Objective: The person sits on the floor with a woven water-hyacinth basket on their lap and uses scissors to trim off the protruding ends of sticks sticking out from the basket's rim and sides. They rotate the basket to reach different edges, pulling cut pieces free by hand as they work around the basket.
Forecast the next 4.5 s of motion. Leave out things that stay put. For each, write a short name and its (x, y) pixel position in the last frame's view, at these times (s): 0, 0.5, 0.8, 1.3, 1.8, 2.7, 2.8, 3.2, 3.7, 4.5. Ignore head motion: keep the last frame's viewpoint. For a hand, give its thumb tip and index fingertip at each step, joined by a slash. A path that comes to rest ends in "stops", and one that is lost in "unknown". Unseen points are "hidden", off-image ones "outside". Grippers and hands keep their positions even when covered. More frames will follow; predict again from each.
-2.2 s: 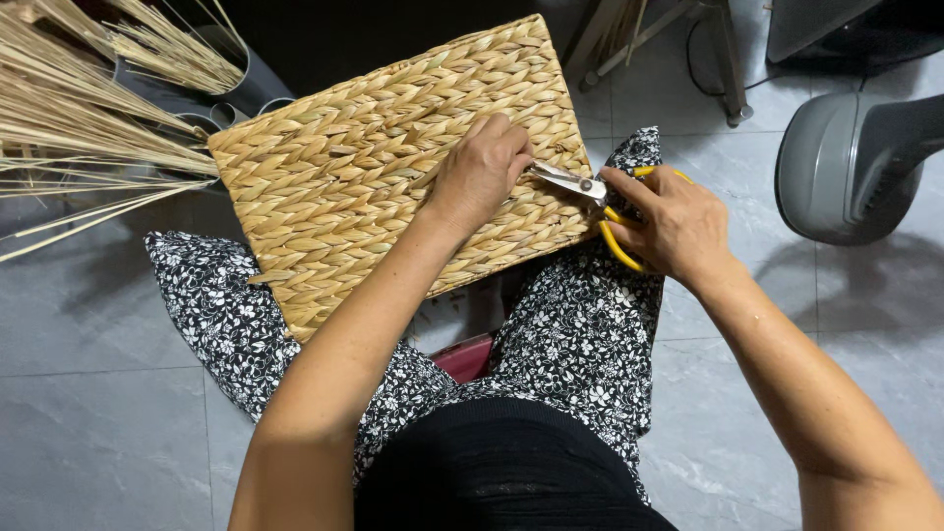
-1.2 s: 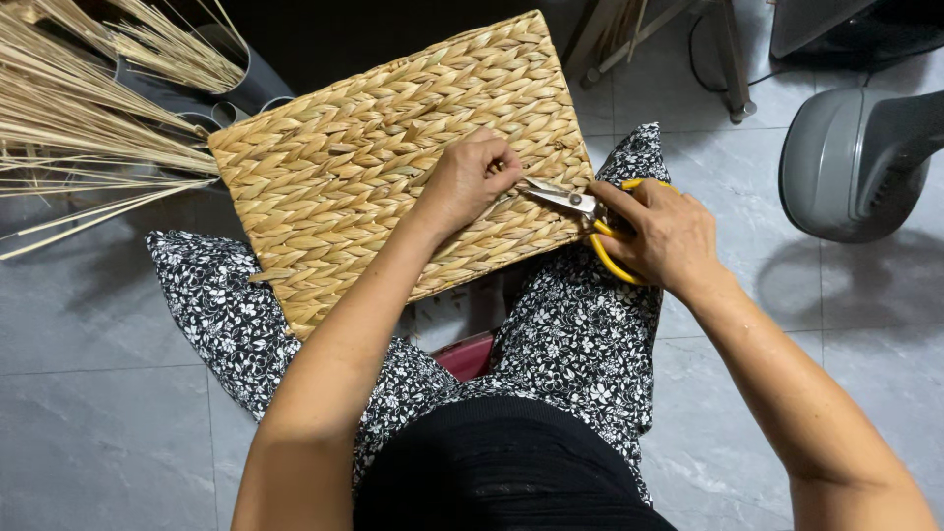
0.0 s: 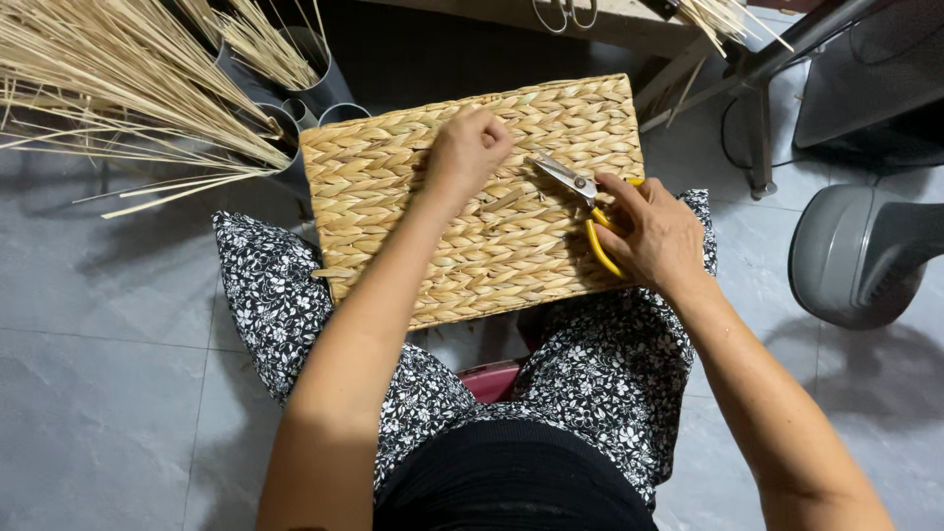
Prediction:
yellow-handled scissors: (593, 196) (558, 181) (564, 193) (567, 204) (554, 202) (564, 229) (565, 229) (548, 234) (550, 237) (538, 207)
left hand: (514, 132)/(504, 142) (511, 132)/(504, 138) (508, 118)/(500, 123) (510, 158)/(501, 158) (508, 140)/(504, 142) (496, 200)/(487, 199) (499, 196)/(490, 194) (502, 193)/(494, 190) (506, 182)/(498, 182) (478, 134)/(470, 151)
right hand: (593, 228)/(601, 179) (562, 211)/(561, 160) (561, 215)/(565, 169) (568, 233)/(570, 185) (556, 226)/(555, 181) (567, 256)/(562, 207) (566, 256)/(561, 206) (550, 259)/(546, 211) (550, 259)/(547, 209) (525, 222)/(527, 164)

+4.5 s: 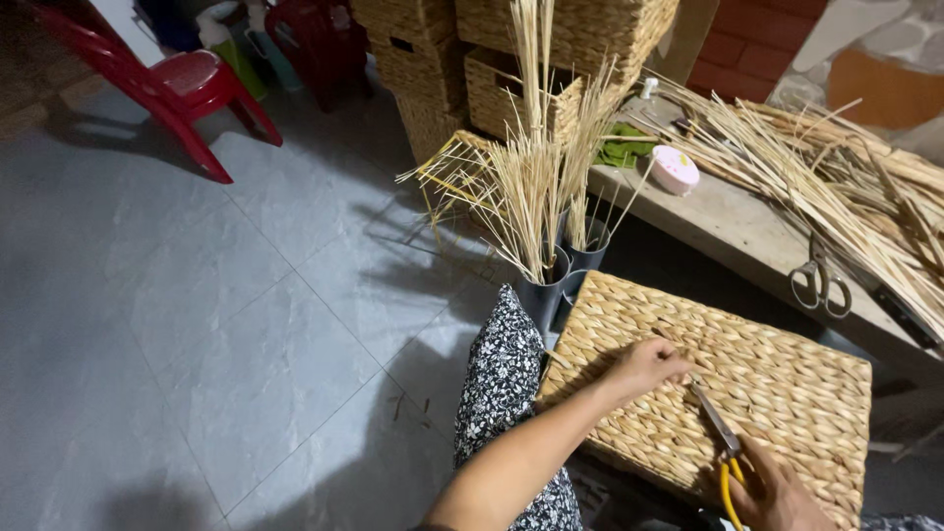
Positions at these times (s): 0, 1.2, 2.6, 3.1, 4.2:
yellow-handled scissors: (732, 453) (897, 486) hidden (875, 514) outside
left hand: (718, 360)/(700, 368) (589, 297)/(566, 270) (616, 314)/(592, 285) (613, 319)/(590, 290) (655, 425)/(654, 409)
right hand: (711, 458)/(736, 410) (832, 451)/(885, 435) (853, 475)/(891, 461) (837, 453)/(871, 439) outside

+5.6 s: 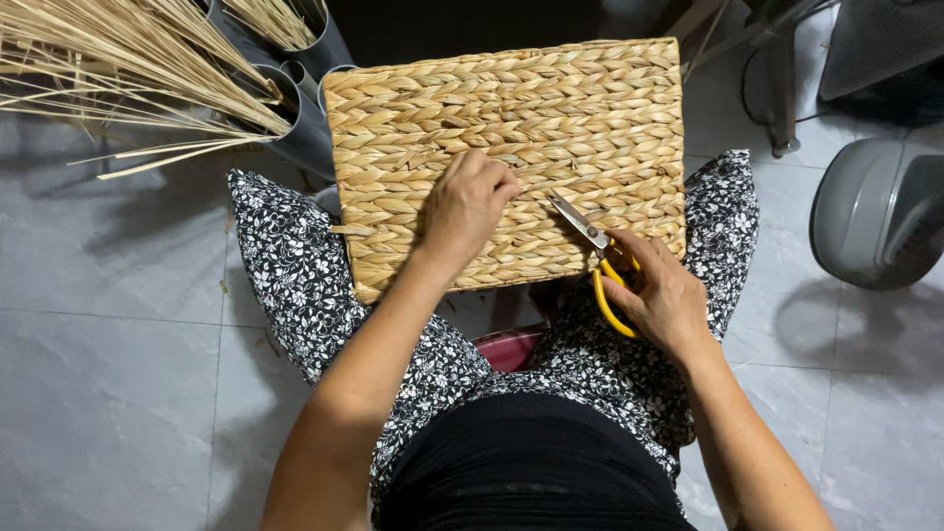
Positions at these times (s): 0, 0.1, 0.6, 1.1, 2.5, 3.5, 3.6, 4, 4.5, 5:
yellow-handled scissors: (603, 248) (600, 248) (590, 227) (585, 235) (605, 240) (631, 220) (625, 217) (591, 211) (592, 206) (552, 161)
left hand: (520, 188)/(510, 186) (516, 192)/(508, 185) (517, 187)/(508, 187) (506, 170)/(497, 174) (504, 193)/(492, 196) (483, 212)/(495, 195) (514, 256)/(533, 237) (473, 186)/(471, 173) (481, 185)/(475, 191) (460, 128)/(453, 119)
right hand: (602, 282)/(615, 232) (600, 280)/(611, 229) (594, 255)/(596, 205) (593, 256)/(593, 212) (608, 260)/(607, 215) (624, 239)/(632, 196) (621, 238)/(628, 196) (592, 239)/(594, 189) (594, 233)/(592, 183) (556, 192)/(556, 137)

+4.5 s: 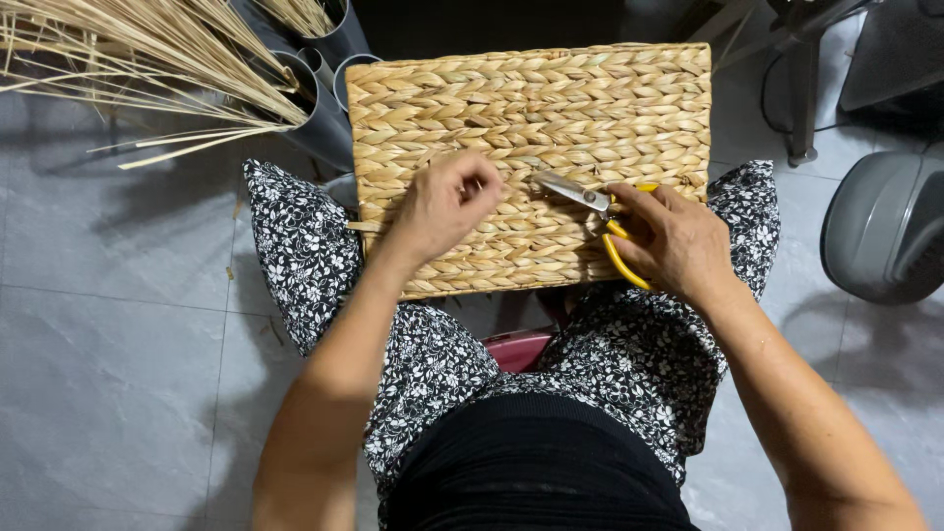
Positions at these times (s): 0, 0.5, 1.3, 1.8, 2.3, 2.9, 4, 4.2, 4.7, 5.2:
yellow-handled scissors: (609, 209) (571, 162) (578, 154) (564, 136) (585, 163) (566, 173) (575, 182) (570, 184) (614, 200) (506, 248)
left hand: (497, 184)/(491, 189) (478, 124)/(471, 114) (457, 95)/(458, 89) (491, 96)/(482, 96) (449, 135)/(450, 133) (459, 132)/(452, 129) (405, 116)/(413, 113) (436, 158)/(428, 153) (317, 162)/(307, 146) (374, 223)/(364, 219)
right hand: (609, 237)/(610, 187) (573, 193)/(576, 138) (578, 187)/(581, 136) (563, 171)/(568, 110) (585, 193)/(589, 140) (570, 203)/(567, 149) (573, 210)/(573, 157) (571, 213)/(573, 162) (610, 228)/(629, 178) (520, 282)/(514, 226)

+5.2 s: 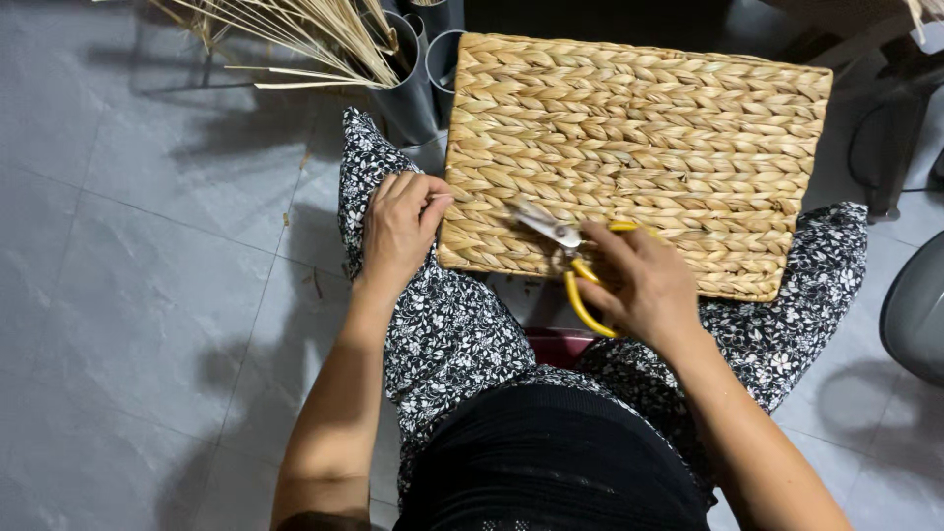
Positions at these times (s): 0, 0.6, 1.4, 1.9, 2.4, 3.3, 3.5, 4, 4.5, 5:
yellow-handled scissors: (574, 246) (533, 239) (687, 305) (651, 309) (612, 294) (756, 335) (751, 338) (703, 335) (671, 318) (723, 305)
left hand: (451, 198)/(442, 191) (448, 188)/(442, 188) (577, 258)/(574, 239) (563, 244)/(554, 241) (559, 236)/(554, 233) (603, 267)/(623, 239) (598, 252)/(617, 234) (622, 281)/(630, 272) (617, 273)/(613, 267) (542, 201)/(544, 197)
right hand: (580, 283)/(587, 226) (539, 273)/(533, 221) (677, 336)/(702, 289) (645, 339)/(662, 289) (613, 320)/(618, 274) (734, 349)/(777, 322) (728, 349)/(774, 324) (689, 361)/(719, 318) (666, 346)/(680, 298) (712, 321)/(738, 284)

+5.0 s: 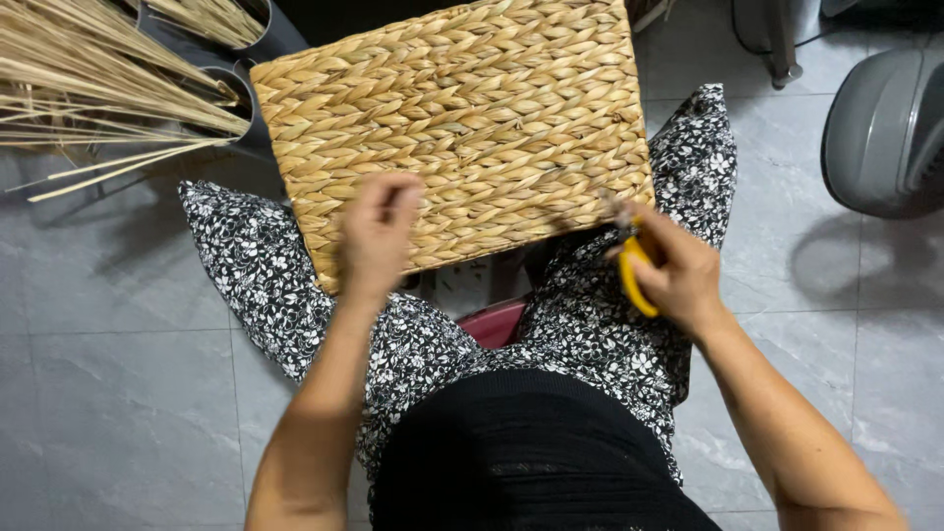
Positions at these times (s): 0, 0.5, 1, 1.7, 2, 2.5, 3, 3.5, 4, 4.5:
woven water-hyacinth basket: (460, 136) (460, 129) (463, 132) (495, 124) (492, 146) (463, 174) (459, 169) (446, 193) (549, 344) (556, 256)
yellow-handled scissors: (627, 227) (668, 81) (657, 86) (758, 99) (748, 100) (713, 120) (701, 126) (710, 131) (876, 110) (763, 196)
left hand: (413, 191)/(414, 187) (260, 138)/(284, 128) (290, 101)/(341, 110) (239, 137)/(288, 99) (229, 135)/(280, 102) (221, 156)/(223, 126) (429, 48)/(433, 16) (601, 63)/(567, 62) (461, 191)/(404, 139) (287, 119)/(356, 122)
right hand: (624, 246)/(633, 202) (654, 96)/(674, 61) (651, 100)/(670, 57) (731, 107)/(733, 86) (720, 108)/(723, 85) (690, 131)/(693, 108) (680, 135)/(682, 112) (692, 140)/(695, 114) (874, 149)/(832, 101) (742, 212)/(723, 170)

